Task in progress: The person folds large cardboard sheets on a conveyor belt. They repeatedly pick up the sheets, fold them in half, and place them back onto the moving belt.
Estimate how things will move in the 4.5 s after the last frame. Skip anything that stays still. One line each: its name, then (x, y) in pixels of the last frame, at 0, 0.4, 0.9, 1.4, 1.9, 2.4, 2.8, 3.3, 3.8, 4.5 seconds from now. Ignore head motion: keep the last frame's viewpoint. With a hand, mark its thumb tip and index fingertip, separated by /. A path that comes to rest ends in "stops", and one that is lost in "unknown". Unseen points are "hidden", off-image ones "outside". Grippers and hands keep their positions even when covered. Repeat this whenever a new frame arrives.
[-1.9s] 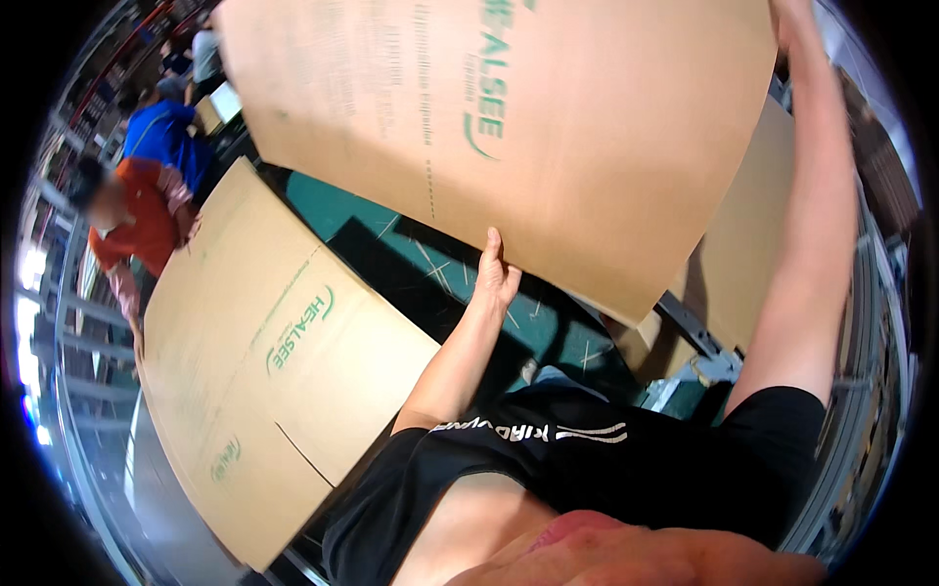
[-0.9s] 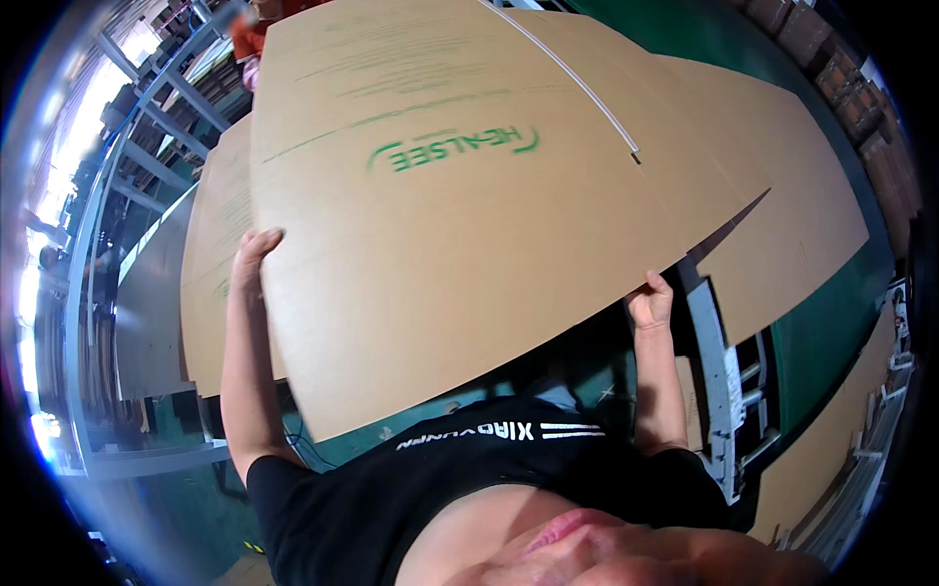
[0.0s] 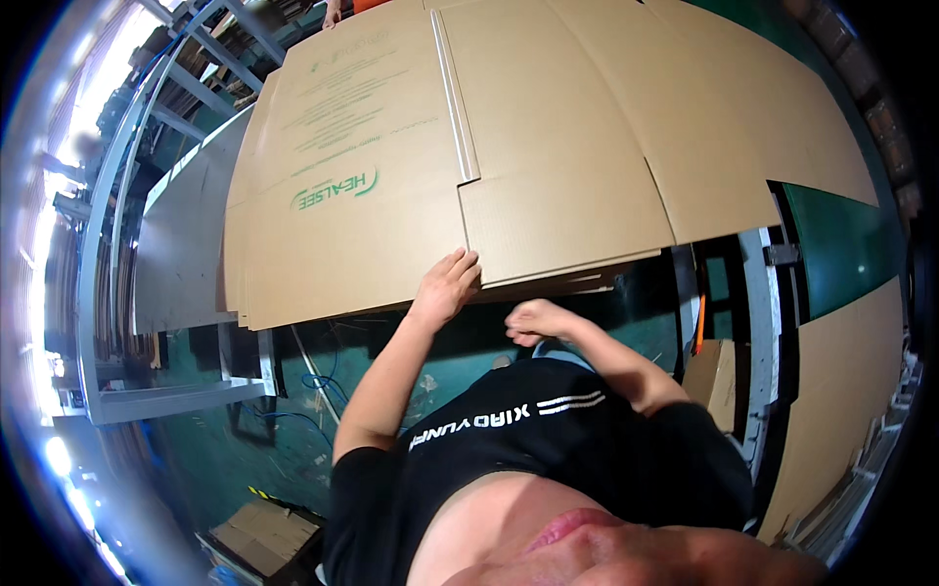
large printed cardboard sheet: (491, 146) (504, 139) (497, 142) (443, 170) (447, 185) (443, 181) (443, 159) (433, 182) (441, 195) (434, 208)
left hand: (473, 290)/(478, 266) (463, 291)/(468, 270) (468, 288)/(473, 268) (477, 287)/(477, 265) (457, 286)/(457, 259) (474, 294)/(471, 264) (479, 291)/(482, 284) (483, 293)/(486, 284) (482, 300)/(493, 285) (487, 297)/(500, 278)
right hand: (511, 324)/(509, 326) (744, 231)/(744, 232) (739, 155)/(756, 134) (524, 264)/(497, 251) (537, 278)/(507, 264) (534, 284)/(504, 263) (533, 284)/(515, 244) (528, 285)/(508, 239) (640, 115)/(629, 130) (642, 135)/(648, 151)

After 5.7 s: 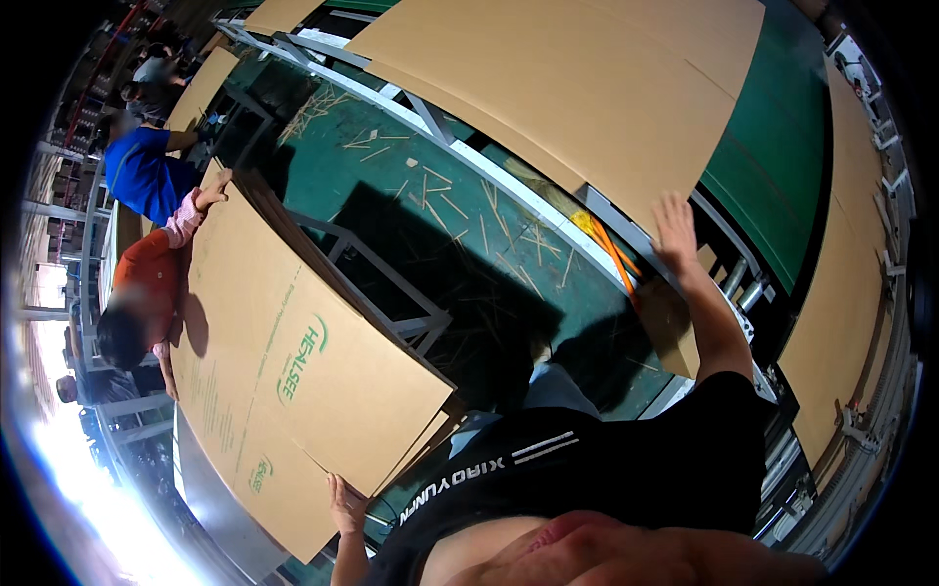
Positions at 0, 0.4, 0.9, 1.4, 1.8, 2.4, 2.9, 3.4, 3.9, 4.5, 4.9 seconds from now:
large printed cardboard sheet: (587, 88) (545, 51) (510, 20) (578, 142) (519, 121) (384, 282) (309, 434) (295, 418) (305, 373) (284, 448) (281, 446)
left hand: (361, 491)/(338, 476) (351, 495)/(334, 483) (359, 488)/(331, 472) (404, 442)/(381, 417) (534, 250)/(522, 230) (284, 429)/(286, 410) (280, 558)/(266, 554) (378, 492)/(363, 485) (371, 492)/(357, 484) (369, 489)/(348, 481) (369, 493)/(345, 483)
right hand: (663, 232)/(655, 201) (575, 149)/(563, 135) (779, 118)/(754, 78) unknown

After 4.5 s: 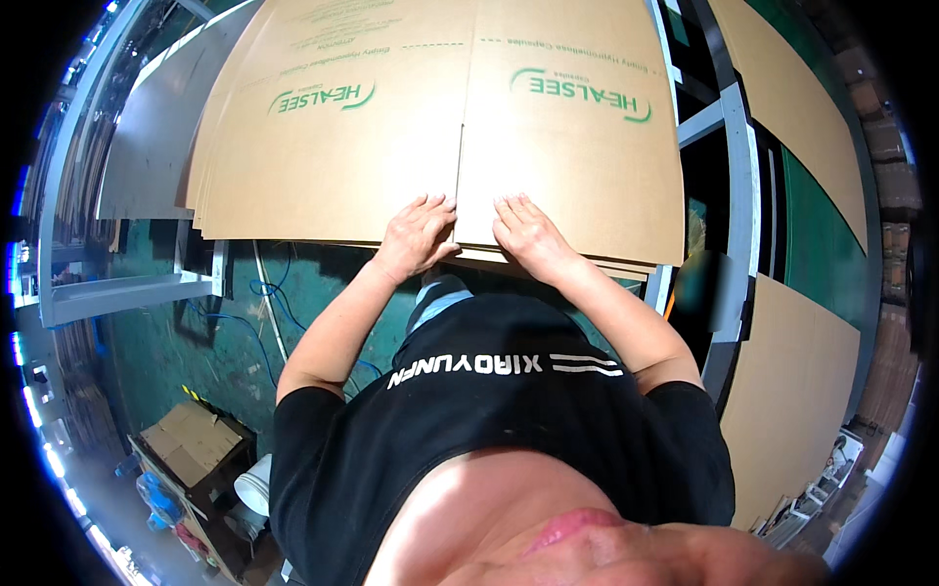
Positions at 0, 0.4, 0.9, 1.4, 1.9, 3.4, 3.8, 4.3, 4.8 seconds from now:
large printed cardboard sheet: (448, 110) (439, 106) (440, 120) (448, 116) (452, 127) (487, 87) (510, 68) stops
large printed cardboard sheet: hidden hidden hidden (810, 424) (810, 424) (810, 424) (810, 424) (810, 424) (836, 459)
left hand: (455, 244)/(453, 213) (453, 248)/(455, 212) (449, 256)/(443, 210) (453, 245)/(435, 203) (455, 246)/(435, 201) (430, 241)/(444, 214) (412, 229)/(420, 205) (491, 184)/(492, 162) (745, 266)/(737, 272)
right hand: (506, 233)/(502, 220) (585, 138)/(610, 112) (647, 125)/(665, 135) (448, 207)/(446, 195) (436, 229)/(445, 222) (632, 196)/(660, 204) (680, 257)/(698, 240) (720, 411)/(715, 413) (868, 312)/(856, 301)

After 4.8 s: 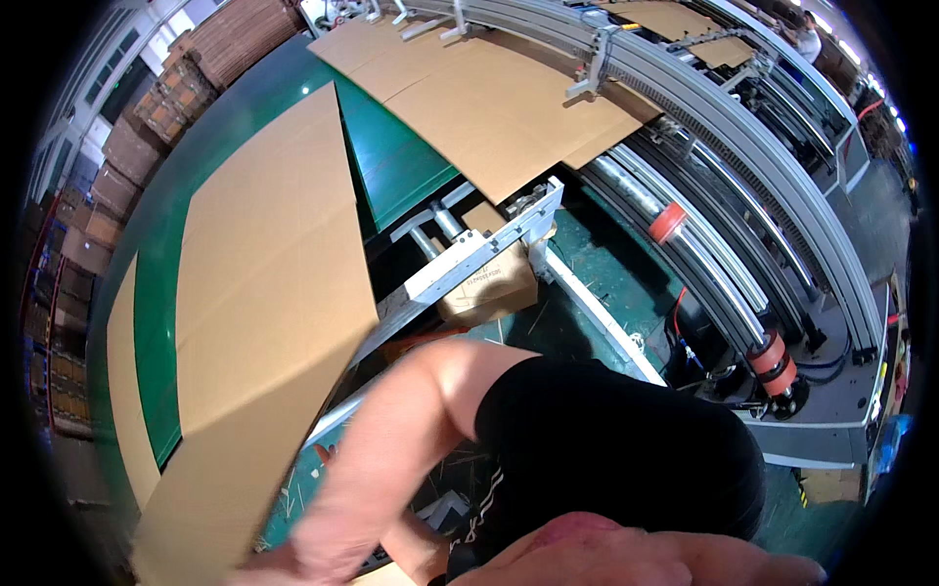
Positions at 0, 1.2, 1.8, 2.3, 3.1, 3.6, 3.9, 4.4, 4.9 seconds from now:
large printed cardboard sheet: (264, 322) (221, 420) outside outside outside outside outside outside outside
left hand: (321, 436)/(330, 422) (287, 578)/(288, 571) unknown
right hand: (244, 577)/outside (272, 353)/(266, 356) outside outside (264, 518)/(243, 505) outside outside (386, 573)/(357, 565) (369, 564)/(343, 553)

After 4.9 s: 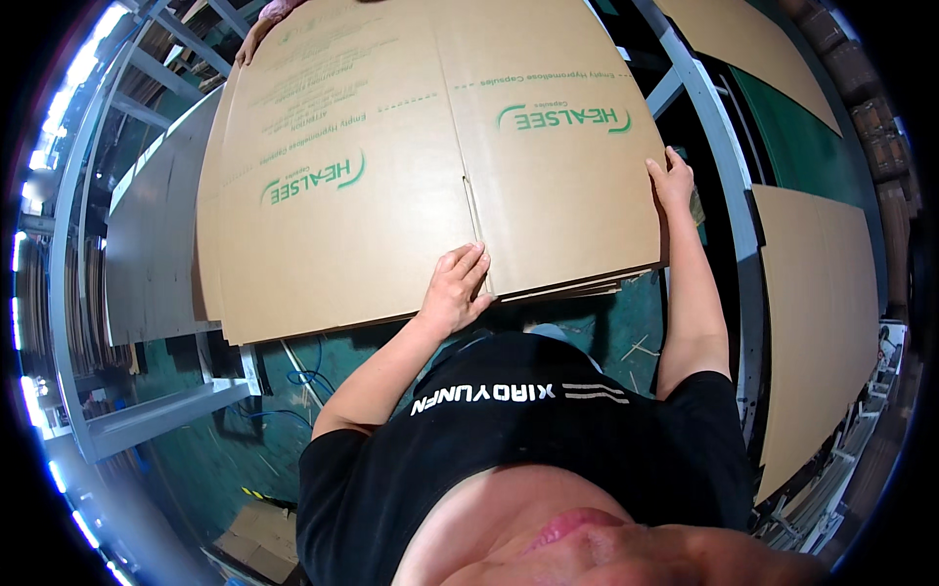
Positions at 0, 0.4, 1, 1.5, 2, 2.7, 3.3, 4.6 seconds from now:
large printed cardboard sheet: (433, 161) (435, 163) (439, 153) (448, 133) (493, 144) (610, 121) stops
large printed cardboard sheet: hidden hidden (837, 410) (837, 410) (837, 410) (837, 410) (800, 311) (864, 229)
left hand: (486, 296)/(486, 257) (488, 296)/(487, 259) (487, 299)/(485, 257) (480, 298)/(485, 261) (469, 292)/(477, 257) (575, 228)/(584, 201) (706, 315)/(716, 306) (739, 248)/(733, 240)
right hand: (648, 161)/(667, 147) (648, 164)/(668, 148) (644, 166)/(663, 155) (635, 172)/(656, 160) (631, 195)/(648, 178) (778, 363)/(790, 364) (743, 480)/(735, 484) (792, 284)/(801, 286)

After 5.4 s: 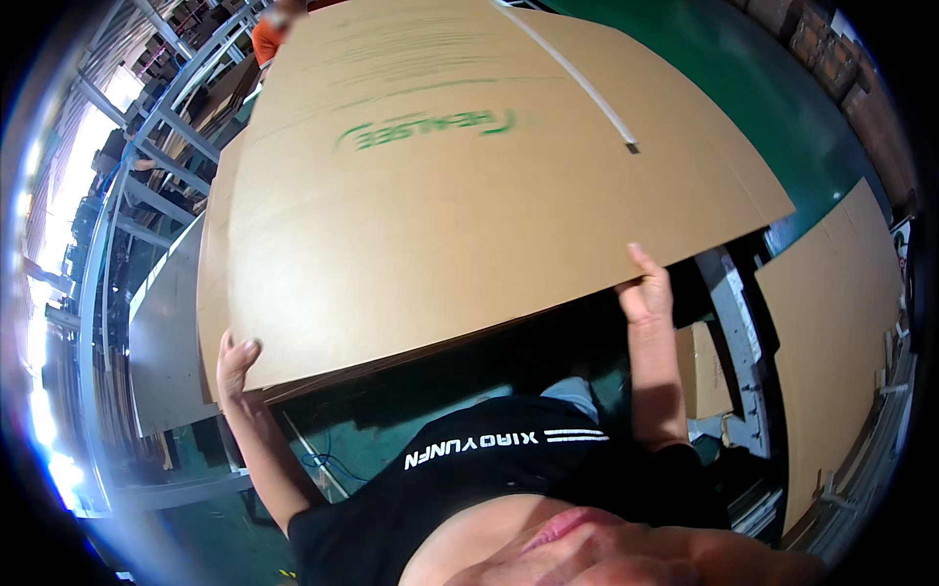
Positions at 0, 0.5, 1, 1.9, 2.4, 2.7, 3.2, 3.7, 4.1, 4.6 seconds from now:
large printed cardboard sheet: (469, 183) (380, 218) (423, 184) (327, 251) (320, 241) (370, 234) (370, 238) (312, 236) (317, 229) (309, 233)
left hand: (248, 343)/(249, 317) (298, 363)/(290, 340) (407, 356)/(412, 327) (401, 335)/(397, 317) (406, 336)/(388, 312) (396, 337)/(369, 313) (402, 334)/(376, 310) (410, 342)/(394, 302) (407, 343)/(382, 298) (405, 342)/(396, 322)
right hand: (630, 246)/(632, 232) (379, 351)/(374, 366) (620, 273)/(607, 270) (459, 254)/(415, 230) (420, 319)/(386, 300) (394, 332)/(373, 319) (405, 329)/(392, 320) (424, 331)/(404, 305) (421, 330)/(389, 300) (414, 311)/(375, 293)

